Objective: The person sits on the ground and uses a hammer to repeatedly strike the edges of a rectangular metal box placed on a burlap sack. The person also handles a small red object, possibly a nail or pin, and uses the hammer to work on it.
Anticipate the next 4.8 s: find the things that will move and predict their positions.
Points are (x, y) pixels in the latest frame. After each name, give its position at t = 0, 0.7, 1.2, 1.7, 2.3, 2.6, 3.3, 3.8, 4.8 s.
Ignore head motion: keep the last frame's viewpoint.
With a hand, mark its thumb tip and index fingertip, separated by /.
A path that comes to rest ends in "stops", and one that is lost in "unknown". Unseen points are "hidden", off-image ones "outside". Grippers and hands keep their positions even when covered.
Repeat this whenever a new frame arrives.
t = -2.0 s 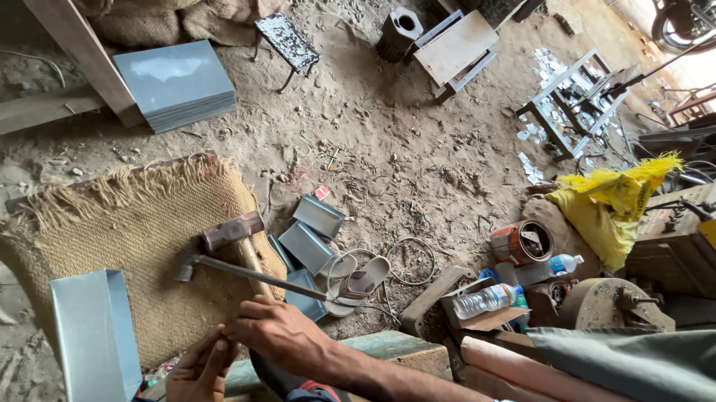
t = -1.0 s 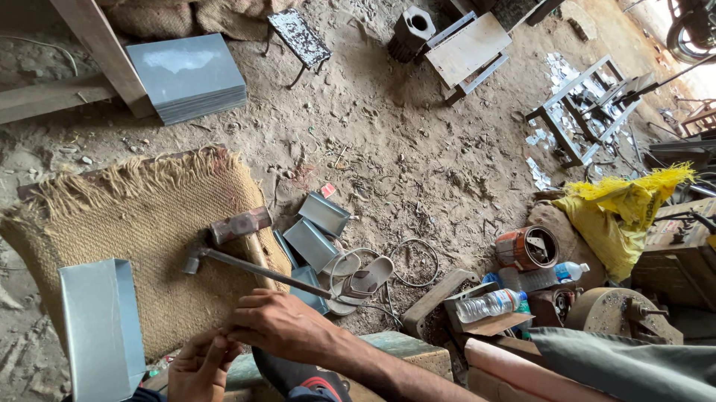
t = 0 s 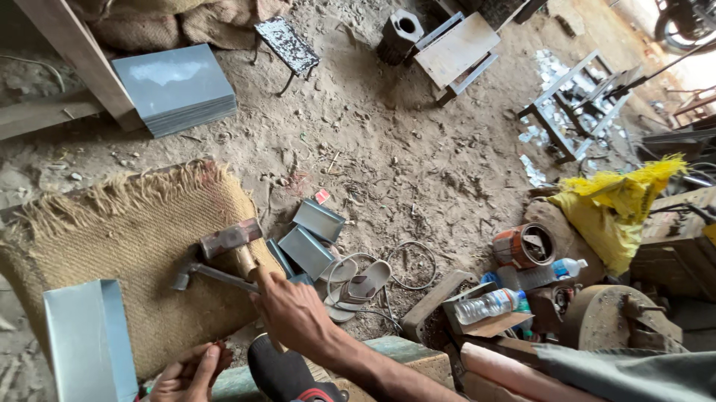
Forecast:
small ball-peen hammer with metal handle: (241, 284) (282, 257) (283, 244) (284, 250) (272, 262) (281, 256) (272, 254) stops
left hand: (210, 351)/(211, 348) (217, 254)/(208, 253) (239, 243)/(231, 238) (237, 253)/(224, 247) (239, 247)/(188, 239) (238, 246)/(187, 239) (236, 247)/(194, 245) (236, 246)/(195, 246) (215, 267)/(161, 247)
right hand: (253, 296)/(265, 284) (316, 279)/(305, 260) (316, 275)/(296, 252) (311, 277)/(295, 257) (302, 282)/(284, 265) (306, 277)/(293, 259) (302, 274)/(282, 258) (302, 273)/(285, 254) (303, 282)/(288, 262)

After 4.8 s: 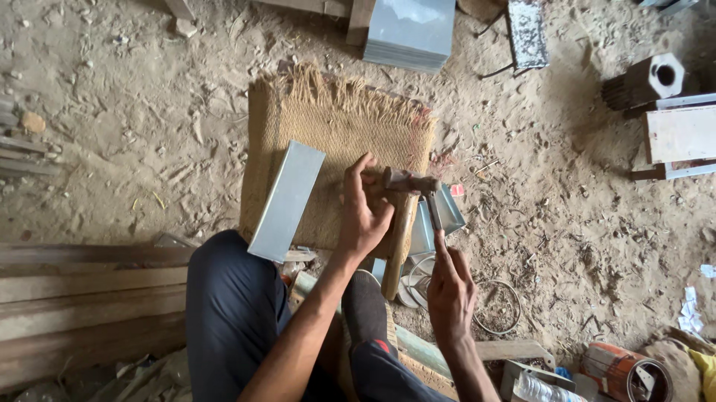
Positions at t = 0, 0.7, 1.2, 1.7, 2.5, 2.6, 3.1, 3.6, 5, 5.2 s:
small ball-peen hammer with metal handle: (436, 222) (436, 217) (537, 224) (458, 213) (500, 205) (473, 211) (483, 221) (477, 252) (432, 213) (563, 217)
rectangular sheet-metal box: (286, 201) (286, 201) (286, 201) (286, 201) (286, 201) (286, 201) (286, 201) (286, 201) (314, 187) (312, 189)
left hand: (390, 195)/(370, 153) (377, 199)/(366, 151) (370, 249)/(357, 199) (370, 250)/(356, 200) (370, 250)/(358, 201) (370, 251)/(357, 201) (404, 204)/(395, 173) (405, 184)/(401, 182) (327, 202)/(308, 167) (324, 195)/(307, 167)
right hand: (440, 258)/(442, 233) (438, 249)/(441, 224) (508, 261)/(537, 242) (467, 244)/(464, 221) (496, 246)/(504, 226) (469, 236)/(466, 222) (478, 256)/(491, 229) (474, 290)/(484, 263) (437, 236)/(431, 254) (516, 231)/(483, 228)

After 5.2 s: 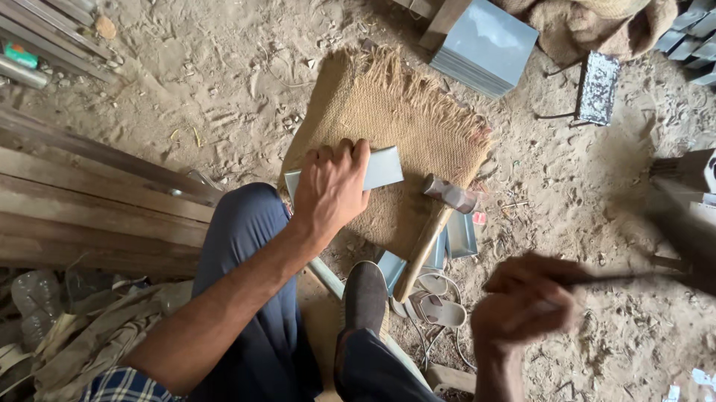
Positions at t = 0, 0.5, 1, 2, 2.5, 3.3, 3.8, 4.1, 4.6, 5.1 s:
small ball-peen hammer with metal handle: (610, 279) (458, 221) (427, 236) (530, 338) (426, 273) (513, 264) (438, 245) (457, 296) (483, 272) (454, 241)
rectangular sheet-metal box: (349, 172) (347, 178) (349, 179) (349, 173) (346, 179) (348, 176) (347, 175) (377, 153) (385, 151) (384, 153)
left hand: (360, 181)/(355, 149) (357, 181)/(350, 157) (357, 175)/(353, 155) (363, 175)/(357, 150) (377, 198)/(357, 155) (370, 207)/(359, 132) (370, 206)/(355, 131) (398, 192)/(342, 121) (401, 188)/(349, 125) (396, 190)/(350, 125)
right hand: (554, 277)/(518, 264) (461, 246)/(448, 264) (426, 260)/(417, 264) (485, 315)/(469, 307) (421, 295)/(408, 303) (497, 287)/(474, 285) (433, 279)/(427, 283) (455, 322)/(439, 334) (483, 304)/(471, 307) (463, 272)/(462, 274)

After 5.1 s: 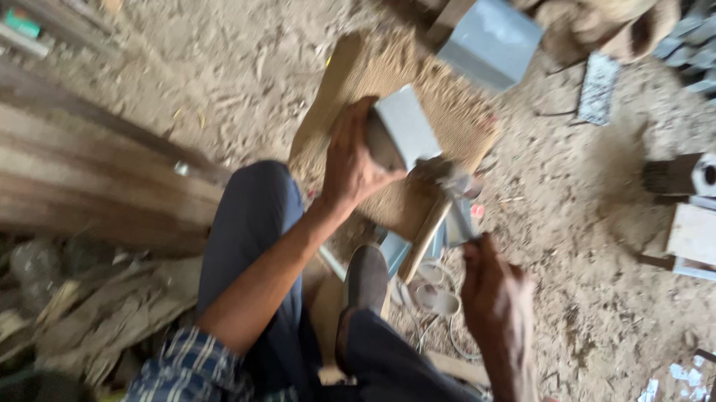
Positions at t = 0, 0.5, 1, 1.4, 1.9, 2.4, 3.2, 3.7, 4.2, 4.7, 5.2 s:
small ball-peen hammer with metal handle: (465, 220) (479, 233) (486, 206) (503, 244) (484, 272) (510, 264) (401, 202) (423, 246) (467, 279) (482, 109) (449, 124)
rectangular sheet-metal box: (401, 131) (403, 129) (402, 131) (405, 150) (399, 150) (405, 168) (353, 182) (382, 194) (429, 197) (425, 160) (428, 144)
left hand: (410, 168)/(372, 99) (411, 165)/(373, 99) (416, 165)/(371, 96) (419, 177)/(380, 111) (410, 184)/(397, 142) (356, 145)/(415, 150) (338, 176)/(332, 162) (397, 185)/(397, 163) (433, 183)/(453, 162) (420, 158)/(444, 143) (451, 108)/(443, 115)
right hand: (473, 250)/(471, 253) (475, 260)/(469, 263) (481, 231)/(469, 242) (494, 268)/(467, 282) (482, 295)/(458, 312) (501, 289)/(477, 298) (385, 241)/(391, 229) (423, 286)/(422, 296) (466, 314)/(479, 287) (492, 135)/(494, 114) (488, 180)/(509, 181)

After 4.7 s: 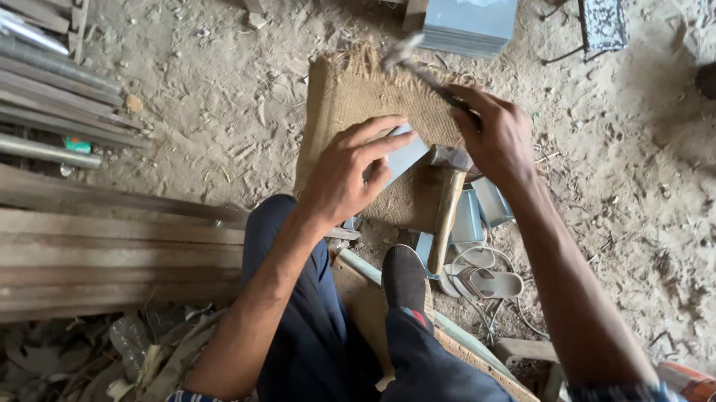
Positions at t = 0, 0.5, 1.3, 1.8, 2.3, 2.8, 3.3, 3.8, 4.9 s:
small ball-peen hammer with metal handle: (439, 89) (422, 112) stops
heavy hammer with wooden handle: (450, 199) (450, 199) (425, 222) (389, 207) (383, 207) (385, 204) (385, 202) (402, 195) (405, 207)
rectangular sheet-metal box: (392, 156) (388, 141) (392, 150) (402, 151) (397, 150) (397, 151) (391, 148) (394, 151) (378, 161)
left hand: (386, 155)/(404, 135) (396, 103)/(396, 110) (397, 111)/(392, 119) (403, 116)/(399, 122) (403, 121)/(400, 124) (401, 119)/(399, 124) (393, 116)/(393, 124) (394, 118)/(393, 128) (378, 193)/(361, 169)
right hand: (455, 110)/(451, 91) (473, 152)/(494, 145) (425, 245)/(433, 250) (399, 228)/(408, 224) (399, 225)/(407, 224) (400, 224)/(406, 225) (401, 222)/(409, 221) (413, 219)/(423, 213) (402, 226)/(417, 230)

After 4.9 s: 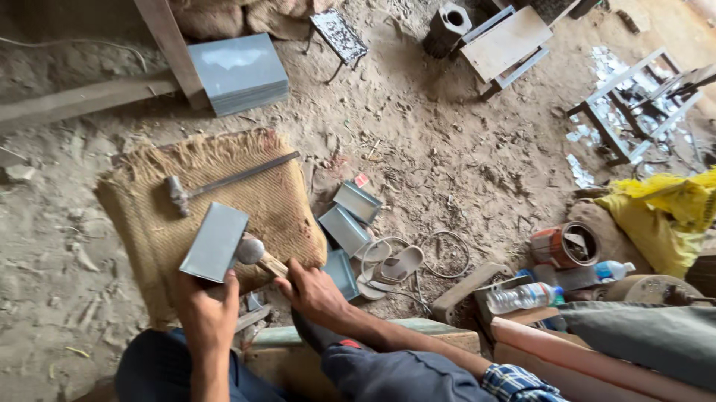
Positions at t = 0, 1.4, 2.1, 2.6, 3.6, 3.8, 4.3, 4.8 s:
heavy hammer with wooden handle: (271, 264) (277, 267) (283, 270) (282, 270) (284, 270) (285, 270) (283, 269) (281, 275)
left hand: (232, 270)/(202, 260) (235, 276)/(211, 261) (235, 278)/(205, 259) (235, 277)/(205, 260) (237, 279)/(211, 263) (239, 278)/(211, 262) (239, 276)/(207, 260) (224, 285)/(186, 271)
right hand: (277, 281)/(293, 275) (280, 286)/(301, 298) (287, 297)/(297, 304) (289, 297)/(294, 303) (291, 296)/(296, 305) (291, 298)/(299, 306) (292, 295)/(298, 300) (302, 297)/(308, 310)

